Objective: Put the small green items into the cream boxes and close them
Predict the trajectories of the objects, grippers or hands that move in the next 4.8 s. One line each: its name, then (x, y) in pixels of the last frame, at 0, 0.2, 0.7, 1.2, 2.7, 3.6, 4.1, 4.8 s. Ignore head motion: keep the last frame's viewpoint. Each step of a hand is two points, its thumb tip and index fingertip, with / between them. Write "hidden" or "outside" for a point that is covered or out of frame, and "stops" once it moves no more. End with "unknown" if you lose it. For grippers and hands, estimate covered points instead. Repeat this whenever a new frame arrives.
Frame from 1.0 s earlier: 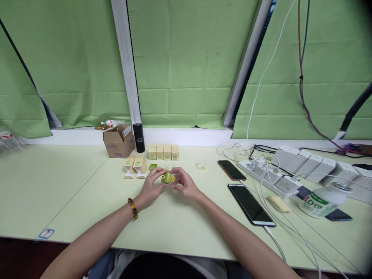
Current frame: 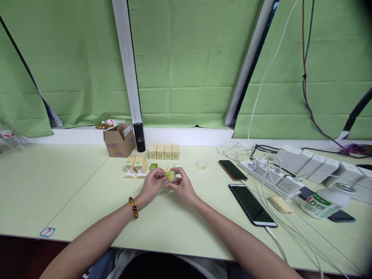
cream carton: (140, 165) (140, 165) (140, 165) (140, 165) (139, 162) (179, 164) (166, 179) (169, 182)
left hand: (167, 177)/(164, 175) (168, 176)/(165, 174) (162, 172)/(163, 171) (165, 173)/(165, 171) (150, 173)/(147, 175) (171, 192)/(176, 188) (165, 181)/(163, 170) (165, 181)/(160, 173)
right hand: (166, 185)/(171, 171) (165, 184)/(171, 171) (181, 167)/(173, 167) (174, 174)/(175, 166) (175, 179)/(175, 167) (182, 167)/(182, 161) (177, 184)/(170, 181) (169, 191)/(171, 175)

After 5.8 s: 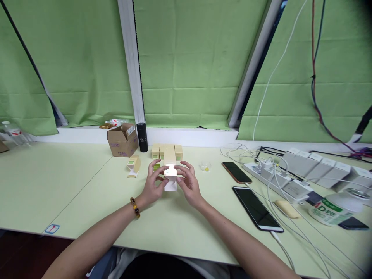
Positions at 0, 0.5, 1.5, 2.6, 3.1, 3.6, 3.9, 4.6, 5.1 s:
small green-lidded clear container: (168, 183) (168, 183) (168, 183) (168, 183) (168, 183) (168, 183) (168, 183) (168, 183) (179, 177)
cream carton: (170, 168) (170, 167) (170, 166) (170, 166) (170, 165) (171, 162) (168, 158) (155, 163) (167, 176)
left hand: (168, 179)/(169, 168) (167, 175)/(169, 168) (170, 180)/(169, 168) (168, 177)/(167, 171) (169, 176)/(167, 172) (168, 177)/(168, 167) (166, 175)/(165, 162) (158, 166)/(153, 161) (167, 178)/(164, 168)
right hand: (178, 177)/(175, 168) (175, 178)/(174, 169) (175, 176)/(174, 168) (173, 180)/(172, 170) (174, 177)/(172, 171) (175, 178)/(171, 169) (175, 182)/(173, 164) (173, 185)/(169, 175) (182, 182)/(180, 171)

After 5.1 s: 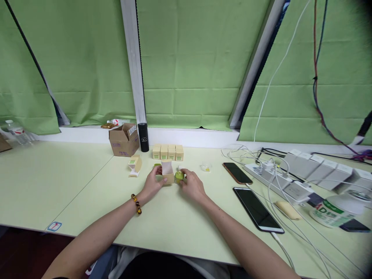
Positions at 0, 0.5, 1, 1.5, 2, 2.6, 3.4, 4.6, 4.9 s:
small green-lidded clear container: (180, 177) (181, 175) (184, 167) (175, 172) (174, 179) (172, 181) (172, 183) hidden hidden
cream carton: (167, 176) (170, 181) (171, 182) (172, 185) stops
left hand: (168, 178)/(165, 168) (167, 175)/(167, 171) (167, 174)/(169, 168) (167, 176)/(170, 167) (164, 179)/(170, 167) (165, 179)/(171, 168) (166, 177)/(170, 168) (169, 180)/(169, 174) (167, 181)/(168, 177)
right hand: (183, 182)/(181, 171) (184, 179)/(182, 170) (185, 170)/(186, 162) (177, 177)/(177, 165) (178, 184)/(173, 175) (177, 177)/(172, 178) (182, 172)/(178, 172) (176, 179)/(178, 172) (179, 181)/(176, 175)

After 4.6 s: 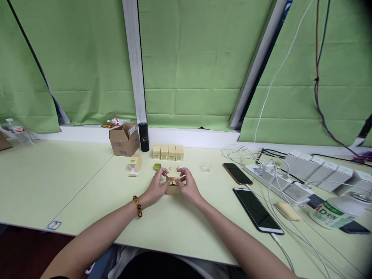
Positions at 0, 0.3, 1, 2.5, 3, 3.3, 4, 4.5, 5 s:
cream carton: (172, 185) (172, 186) (172, 187) (173, 182) (174, 181) (188, 160) (187, 153) stops
right hand: (176, 179)/(178, 172) (179, 181)/(176, 175) (178, 183)/(177, 183) (183, 180)/(182, 177) (176, 188)/(172, 174) (191, 164)/(187, 154) (192, 159)/(188, 155) (192, 156)/(187, 154) (175, 185)/(172, 183)

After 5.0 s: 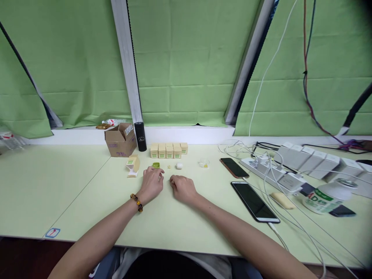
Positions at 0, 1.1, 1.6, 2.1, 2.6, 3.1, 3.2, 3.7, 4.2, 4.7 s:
green square plastic lid: (156, 165) (163, 165) (174, 174) (172, 176) (162, 168) (160, 167) (161, 167) (168, 170) (173, 174) (174, 177)
tiny yellow-green plastic piece: (169, 167) (169, 167) (169, 167) (169, 167) (169, 167) (170, 166) (171, 167) (179, 173) (178, 174) hidden
left hand: (162, 177)/(165, 174) (160, 170)/(166, 160) (170, 171)/(169, 166) (172, 180)/(173, 167) (158, 163)/(163, 161) (157, 163)/(161, 161) (157, 163)/(161, 162) (169, 175)/(168, 165) (172, 180)/(173, 169) (174, 182)/(175, 171)
right hand: (174, 183)/(172, 182) (176, 181)/(171, 174) (173, 181)/(177, 170) (175, 180)/(172, 167) (177, 171)/(173, 168) (172, 165)/(168, 166) (175, 165)/(171, 167) (182, 171)/(179, 173) (180, 176)/(176, 175) (179, 177)/(175, 177)

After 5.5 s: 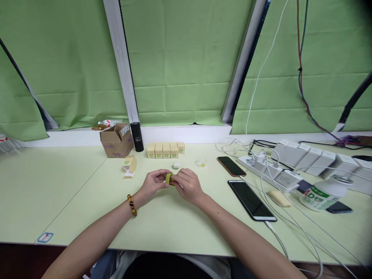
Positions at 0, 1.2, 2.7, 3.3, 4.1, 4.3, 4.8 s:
left hand: (171, 186)/(171, 174) (166, 176)/(166, 178) (169, 181)/(170, 171) (169, 181)/(169, 170) (166, 175)/(168, 171) (163, 172)/(168, 180) (168, 181)/(168, 166)
right hand: (173, 179)/(170, 180) (172, 181)/(170, 172) (173, 181)/(167, 177) (173, 181)/(166, 179) (173, 183)/(173, 168) (173, 183)/(170, 170) (170, 180)/(170, 170)

